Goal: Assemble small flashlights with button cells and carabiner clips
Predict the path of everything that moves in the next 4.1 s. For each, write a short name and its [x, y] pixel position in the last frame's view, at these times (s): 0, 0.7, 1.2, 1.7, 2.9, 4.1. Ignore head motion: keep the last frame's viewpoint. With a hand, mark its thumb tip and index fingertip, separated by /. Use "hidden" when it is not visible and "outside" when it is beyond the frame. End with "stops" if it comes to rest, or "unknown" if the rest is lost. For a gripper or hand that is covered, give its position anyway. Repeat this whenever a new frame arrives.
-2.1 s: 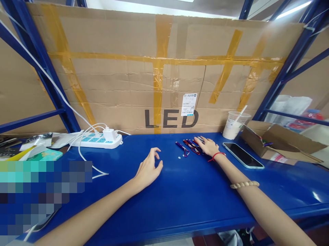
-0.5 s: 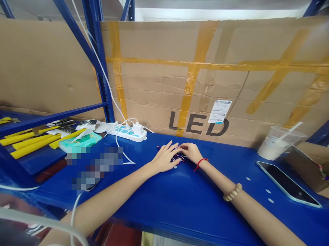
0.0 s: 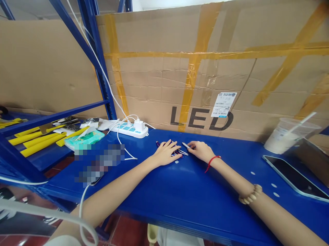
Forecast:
bunch of small keychain flashlights: [169, 147] [162, 145] stops
silver flashlight with carabiner: [187, 146] [187, 152] [191, 156] [187, 157] [189, 159] [190, 159]
left hand: [182, 155]/[183, 147] [179, 142]/[184, 138] [177, 142]/[191, 145] [178, 143]/[190, 147] [180, 144]/[191, 149] [181, 145]/[193, 151]
right hand: [188, 149]/[185, 146] [190, 154]/[182, 152] [189, 158]/[181, 154] [187, 158]/[179, 155] [185, 161]/[181, 160] [186, 160]/[182, 160]

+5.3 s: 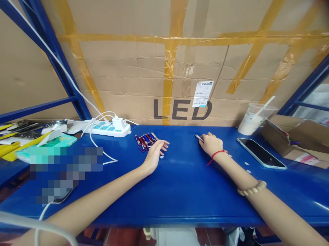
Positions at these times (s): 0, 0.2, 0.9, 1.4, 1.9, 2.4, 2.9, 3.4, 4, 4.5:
silver flashlight with carabiner: hidden [160, 143] [169, 150] [169, 151] [170, 152] [173, 153] [172, 150] [170, 151] [171, 150] [174, 151]
left hand: [163, 140]/[169, 145] [158, 140]/[163, 139] [167, 151]/[172, 145] [164, 150]/[170, 146] [170, 152]/[170, 152] [172, 153]/[172, 149] [170, 150]/[173, 149] [171, 152]/[171, 150] [171, 152]/[171, 146] [166, 145]/[171, 143]
right hand: [200, 139]/[201, 139] [193, 139]/[194, 135] [173, 151]/[171, 146] [178, 154]/[177, 155] [175, 155]/[173, 153] [171, 156]/[170, 155] [172, 152]/[170, 152] stops

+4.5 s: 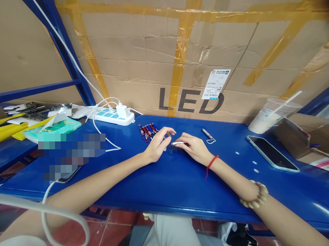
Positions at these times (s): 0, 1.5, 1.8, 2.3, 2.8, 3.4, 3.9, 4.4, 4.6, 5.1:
right hand: [175, 142]/[174, 145] [175, 143]/[174, 144] [174, 146]/[174, 146] [174, 147]/[175, 147] [174, 146]/[173, 146] [173, 146]/[173, 146] [173, 147]/[174, 146] [175, 144]/[170, 142] [175, 147]/[171, 147] [173, 149]/[171, 147]

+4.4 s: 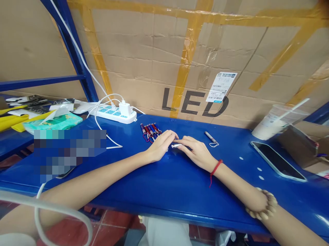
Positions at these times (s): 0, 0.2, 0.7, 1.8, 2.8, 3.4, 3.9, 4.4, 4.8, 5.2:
silver flashlight with carabiner: [177, 146] [178, 146] [180, 146] [203, 133] [207, 136] stops
blue flashlight with carabiner: hidden hidden hidden hidden [162, 130] [172, 141] [175, 143] [177, 144] stops
left hand: [174, 134]/[179, 140] [174, 134]/[179, 140] [173, 134]/[179, 140] [176, 145]/[179, 147] [178, 151]/[182, 152] [168, 140]/[173, 136] [174, 144]/[177, 142] [178, 141]/[179, 140] [180, 143]/[180, 143] [180, 141]/[176, 141]
right hand: [177, 145]/[172, 143] [178, 147]/[174, 148] [176, 149]/[173, 148] [205, 135]/[199, 133] [186, 141]/[180, 142] [179, 145]/[179, 147] [179, 145]/[178, 142] [177, 147]/[178, 147] [174, 151]/[175, 150] [179, 147]/[174, 148]

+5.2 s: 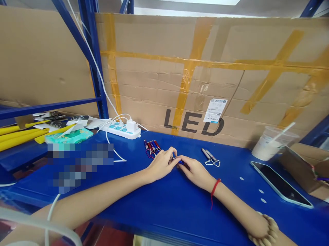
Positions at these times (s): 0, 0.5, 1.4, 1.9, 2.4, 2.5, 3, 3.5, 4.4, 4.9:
left hand: [181, 157]/[177, 158] [173, 147]/[172, 154] [175, 151]/[178, 156] [174, 148]/[178, 157] [175, 149]/[178, 158] [175, 149]/[179, 159] [172, 147]/[176, 154] stops
right hand: [180, 163]/[175, 164] [178, 163]/[175, 160] [177, 160]/[174, 155] [178, 161]/[174, 161] [177, 163]/[174, 163] [177, 164]/[175, 163] [177, 164]/[174, 162] [177, 164]/[174, 161] [177, 166]/[175, 162] [178, 164]/[174, 159]

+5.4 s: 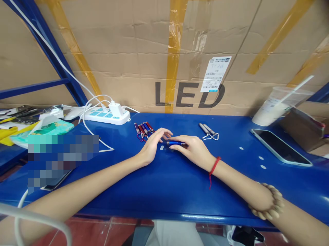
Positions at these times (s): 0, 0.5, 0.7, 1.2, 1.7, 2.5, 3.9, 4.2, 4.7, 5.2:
blue flashlight with carabiner: [176, 143] [192, 127] [198, 125] [200, 127] stops
red flashlight with carabiner: hidden hidden hidden [146, 128] [146, 128] [160, 133] [170, 136] [171, 137] [171, 140] [171, 145]
left hand: [163, 130]/[172, 135] [169, 139]/[173, 144] [173, 148]/[175, 147] [170, 147]/[169, 141] [170, 147]/[168, 136] [176, 153]/[180, 146] [169, 144]/[170, 133] [170, 144]/[169, 132] [170, 145]/[173, 139] [173, 149]/[175, 147]
right hand: [171, 145]/[168, 140] [196, 131]/[192, 131] [202, 127]/[195, 127] [179, 134]/[173, 134] [182, 132]/[176, 133] [181, 127]/[180, 133] [182, 132]/[195, 146] [184, 131]/[196, 146] [188, 131]/[201, 148] [191, 141]/[196, 142]

